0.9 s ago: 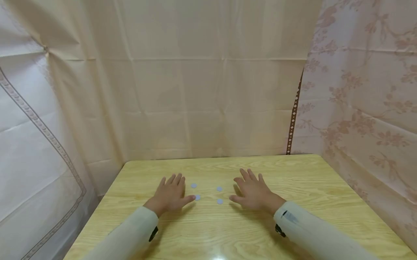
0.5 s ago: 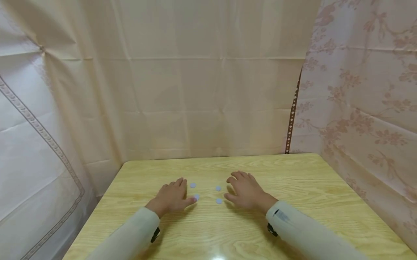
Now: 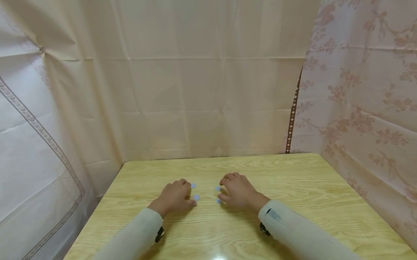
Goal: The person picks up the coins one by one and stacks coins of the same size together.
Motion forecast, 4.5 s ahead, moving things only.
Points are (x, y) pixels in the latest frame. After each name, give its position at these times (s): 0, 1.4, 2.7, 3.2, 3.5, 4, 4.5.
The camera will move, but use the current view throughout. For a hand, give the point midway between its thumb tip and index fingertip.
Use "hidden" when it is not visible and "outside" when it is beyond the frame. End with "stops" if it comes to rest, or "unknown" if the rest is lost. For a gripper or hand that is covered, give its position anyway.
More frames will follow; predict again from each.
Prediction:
right hand: (220, 191) (203, 200) stops

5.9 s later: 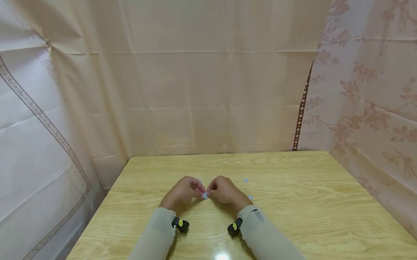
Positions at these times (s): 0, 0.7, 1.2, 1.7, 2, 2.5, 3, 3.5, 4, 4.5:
large silver coin: (205, 195) (208, 188) (208, 187) (206, 190) (205, 193) (209, 206) (208, 212) (207, 215) stops
left hand: (205, 195) (208, 186) (207, 186) (205, 190) (205, 193) (208, 205) (207, 213) (206, 216) stops
right hand: (209, 194) (210, 185) (209, 188) (207, 190) (207, 194) (211, 207) (209, 214) (209, 216) stops

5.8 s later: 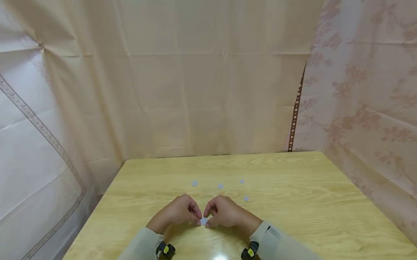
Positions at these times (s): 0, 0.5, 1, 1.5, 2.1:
left hand: (201, 221) (201, 221) (201, 216) (198, 183) (196, 167)

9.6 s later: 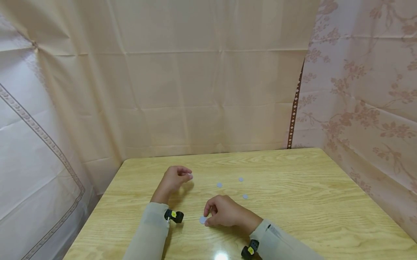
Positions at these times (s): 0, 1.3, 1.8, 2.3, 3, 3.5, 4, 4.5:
large silver coin: (191, 176) (193, 177) (193, 180) (195, 184) (196, 193) (197, 200) (196, 210) (199, 216)
left hand: (192, 174) (195, 178) (195, 180) (197, 184) (197, 194) (199, 201) (198, 210) (200, 217)

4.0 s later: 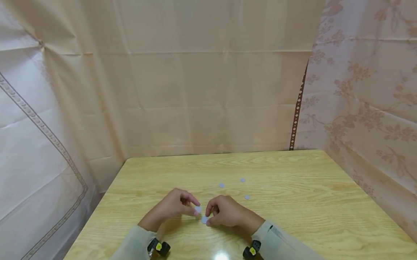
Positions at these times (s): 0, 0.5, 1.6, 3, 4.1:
large silver coin: (198, 209) (201, 216) (202, 219) stops
left hand: (199, 209) (202, 216) (202, 220) stops

